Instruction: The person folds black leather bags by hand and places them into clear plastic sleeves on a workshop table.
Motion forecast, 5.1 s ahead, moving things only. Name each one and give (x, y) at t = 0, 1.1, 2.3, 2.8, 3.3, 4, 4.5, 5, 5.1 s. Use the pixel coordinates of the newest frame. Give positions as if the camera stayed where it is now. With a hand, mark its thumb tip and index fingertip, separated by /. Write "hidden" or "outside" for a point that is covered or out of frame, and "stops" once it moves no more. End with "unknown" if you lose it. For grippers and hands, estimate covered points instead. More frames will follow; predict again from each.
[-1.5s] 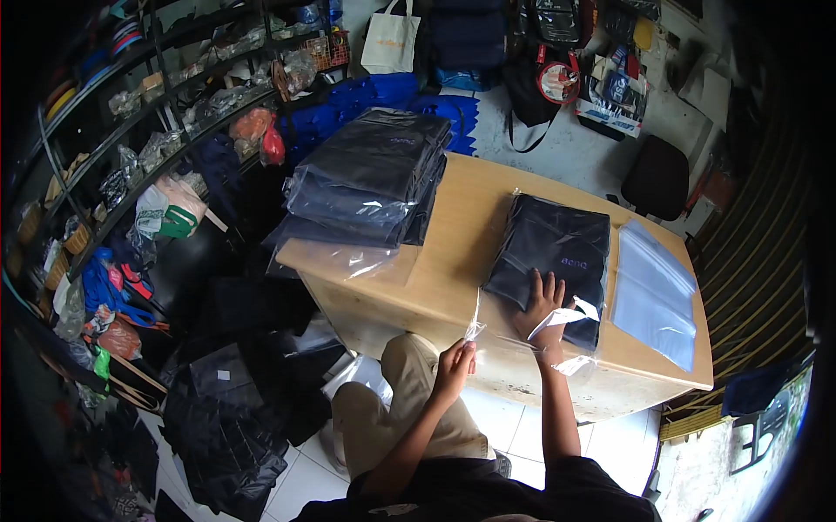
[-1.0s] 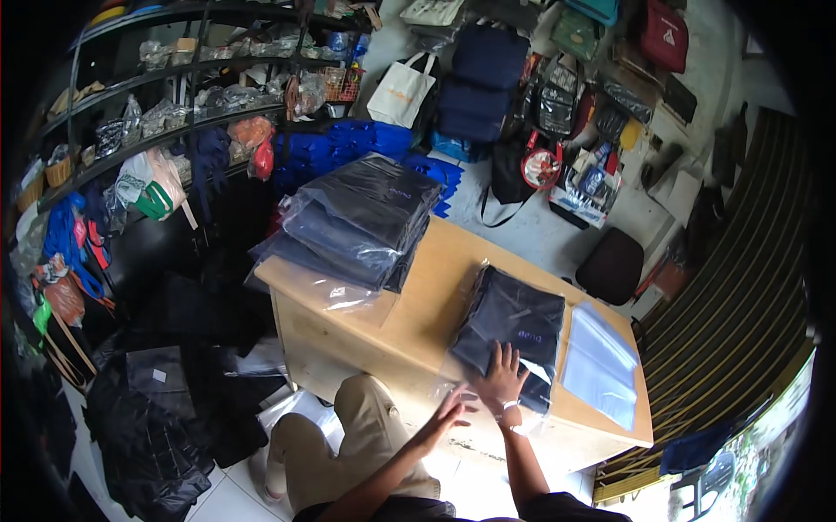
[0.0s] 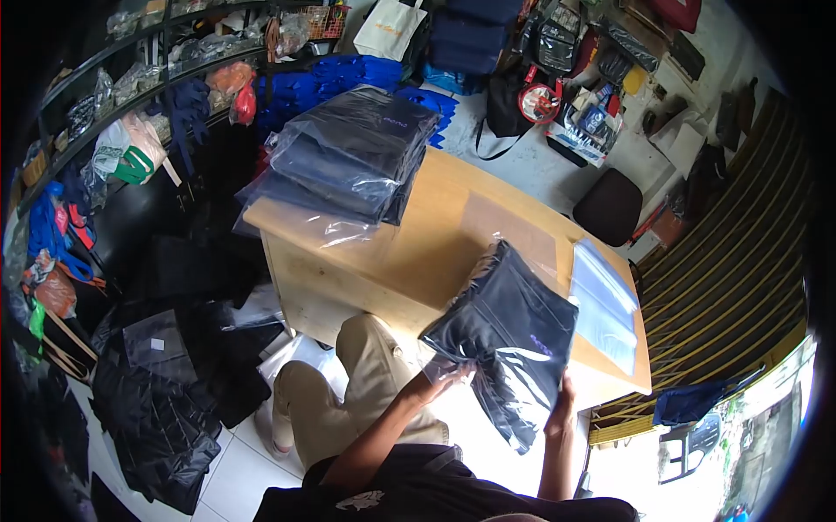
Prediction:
black bag in clear plastic sleeve: (504, 337) (350, 135) (364, 127) stops
black bag with purple logo: hidden hidden (230, 391) (228, 390) (223, 387) (298, 491) (511, 495) (681, 194) (650, 211)
left hand: (451, 373)/(463, 359) (421, 335)/(442, 312) (250, 382)/(254, 384) (227, 368)/(231, 367) (188, 394)/(190, 389) (92, 288)/(106, 263) outside (619, 89)/(622, 97) (601, 138)/(597, 149)
right hand: (572, 371)/(548, 365) (417, 121)/(428, 121) unknown

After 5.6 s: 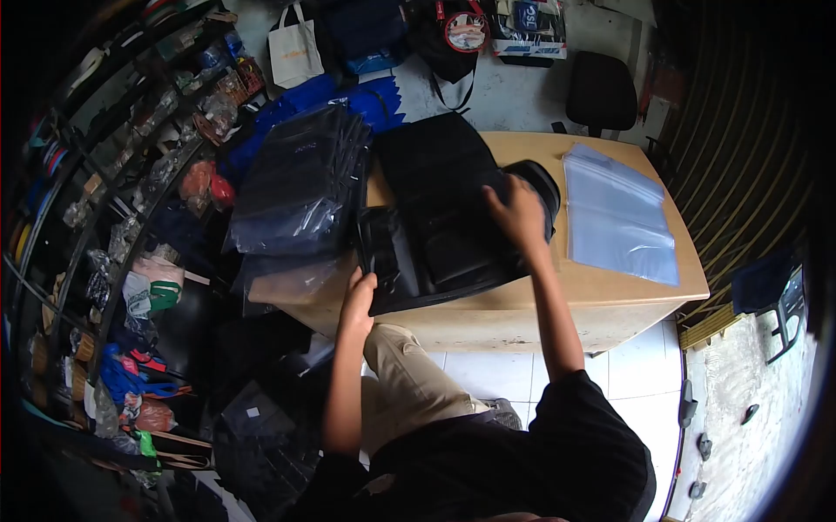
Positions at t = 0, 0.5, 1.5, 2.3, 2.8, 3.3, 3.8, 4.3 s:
black bag with purple logo: (447, 222) (441, 155) (481, 208) (482, 217) (472, 216) (462, 232) (455, 244) (478, 184)
left hand: (376, 282)/(383, 262) (407, 112)/(417, 116) (400, 233)/(395, 232) (421, 242)/(418, 228) (438, 306)/(453, 276) (403, 315)/(426, 298) (404, 335)/(400, 293) (422, 187)/(417, 179)
right hand: (486, 191)/(505, 179) (475, 180)/(473, 134) (558, 239)/(553, 233) (566, 252)/(571, 237) (518, 307)/(506, 273) (532, 312)/(531, 281) (529, 289)/(530, 270) (530, 175)/(538, 160)

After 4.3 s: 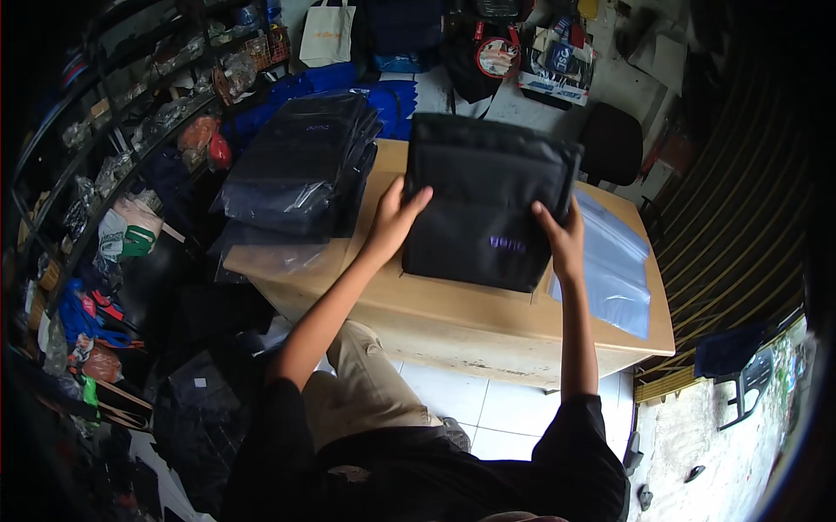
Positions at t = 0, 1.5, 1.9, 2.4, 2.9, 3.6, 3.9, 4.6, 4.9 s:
black bag with purple logo: (486, 202) (608, 268) stops
left hand: (430, 193)/(426, 184) (443, 302)/(436, 274) (436, 294)/(424, 269) (435, 299)/(422, 274) (437, 299)/(422, 274) (327, 303)/(358, 342) (308, 337)/(335, 361) (437, 320)/(444, 303) (439, 299)/(437, 279)
right hand: (535, 206)/(544, 194) (524, 251)/(527, 216) (434, 225)/(432, 206) (525, 155)/(533, 164) (452, 196)/(455, 190) (421, 212)/(428, 187) (419, 218)/(422, 197) (434, 197)/(436, 179) (465, 299)/(467, 274)

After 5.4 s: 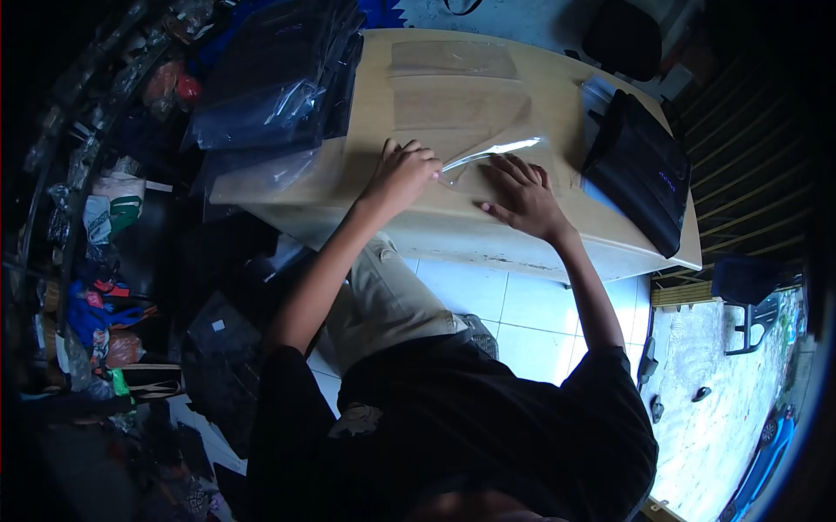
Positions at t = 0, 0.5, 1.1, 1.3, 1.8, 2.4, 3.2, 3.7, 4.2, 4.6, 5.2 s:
clear plastic sleeve: (465, 117) (464, 108) (470, 112) (468, 109) (481, 99) (480, 133) (472, 77) (466, 97) (499, 121) (472, 111) (471, 137)
left hand: (435, 173)/(434, 171) (465, 171)/(459, 151) (467, 181)/(466, 174) (459, 161)/(454, 163) (472, 126)/(473, 121) (441, 120)/(441, 115) (471, 123)/(482, 116) (468, 140)/(478, 134) (537, 228)/(541, 230) (480, 169)/(482, 162) (412, 132)/(397, 111)
right hand: (486, 209)/(490, 167) (497, 173)/(501, 172) (485, 186)/(477, 165) (488, 190)/(483, 166) (478, 173)/(467, 143) (469, 233)/(475, 208) (447, 64)/(452, 60) (424, 79)/(422, 49) (413, 57)/(430, 41) (409, 55)/(414, 40) (415, 93)/(415, 79)

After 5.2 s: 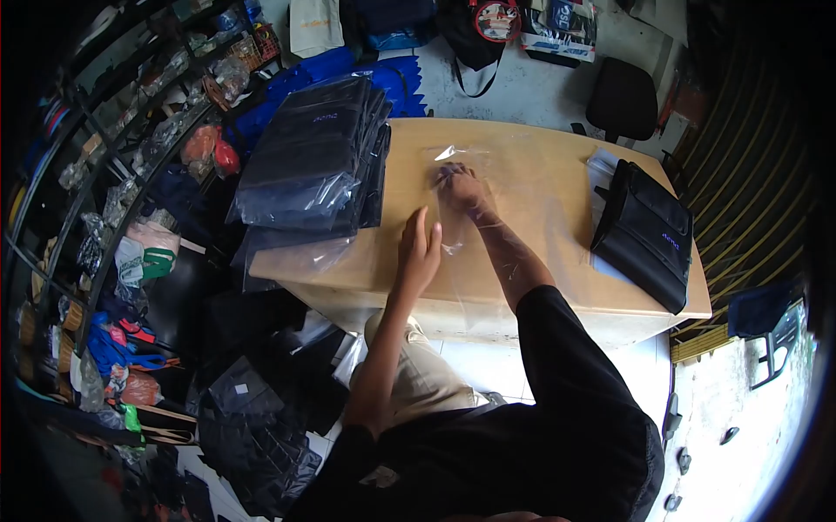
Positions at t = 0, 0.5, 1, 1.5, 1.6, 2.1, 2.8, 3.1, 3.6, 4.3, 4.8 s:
black bag with purple logo: (644, 232) (644, 232) (644, 232) (644, 232) (644, 232) (644, 232) (641, 232) (639, 228) (660, 185) (496, 296) (470, 288)
clear plastic sleeve: (490, 224) (500, 221) (498, 233) (490, 194) (489, 193) (490, 181) (495, 187) stops
left hand: (439, 227)/(426, 207) (439, 186)/(436, 174) (437, 176)/(433, 162) (444, 192)/(431, 168) (471, 227)/(460, 186) (455, 216)/(454, 213) (466, 233)/(468, 219) (463, 232)/(466, 218) (479, 218)/(478, 204) (420, 335)/(404, 281) (377, 375)/(361, 304)
right hand: (439, 186)/(439, 172) (443, 189)/(443, 171) (465, 226)/(475, 203) (452, 169)/(464, 154) (449, 167)/(462, 151) (453, 237)/(454, 218) (671, 248)/(671, 254) (682, 238)/(676, 245) (719, 208)/(716, 191) (558, 331)/(562, 300) (541, 330)/(557, 285)

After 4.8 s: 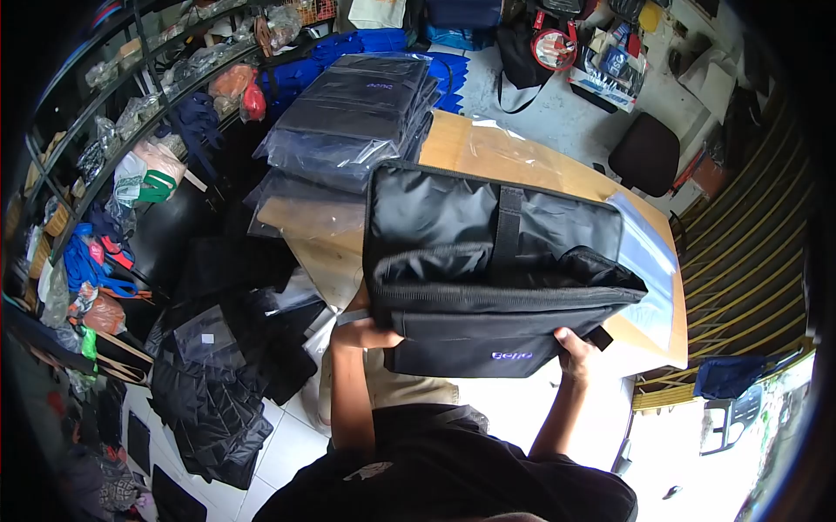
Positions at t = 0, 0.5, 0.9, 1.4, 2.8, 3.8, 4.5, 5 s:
black bag with purple logo: (494, 281) (469, 293) (460, 321) (471, 325) (486, 321) (457, 244) (318, 487) (318, 419)
left hand: (393, 344)/(394, 268) (398, 317)/(383, 277) (392, 337)/(387, 302) (388, 361)/(391, 317) (440, 329)/(427, 286) (468, 298)/(431, 260) (384, 352)/(402, 328) (370, 382)/(381, 346)
right hand: (556, 332)/(574, 296) (524, 325)/(574, 287) (511, 344)/(526, 317) (542, 341)/(557, 311) (547, 313)/(587, 287) (453, 300)/(489, 256) (414, 496)/(381, 469) (423, 456)/(419, 399)

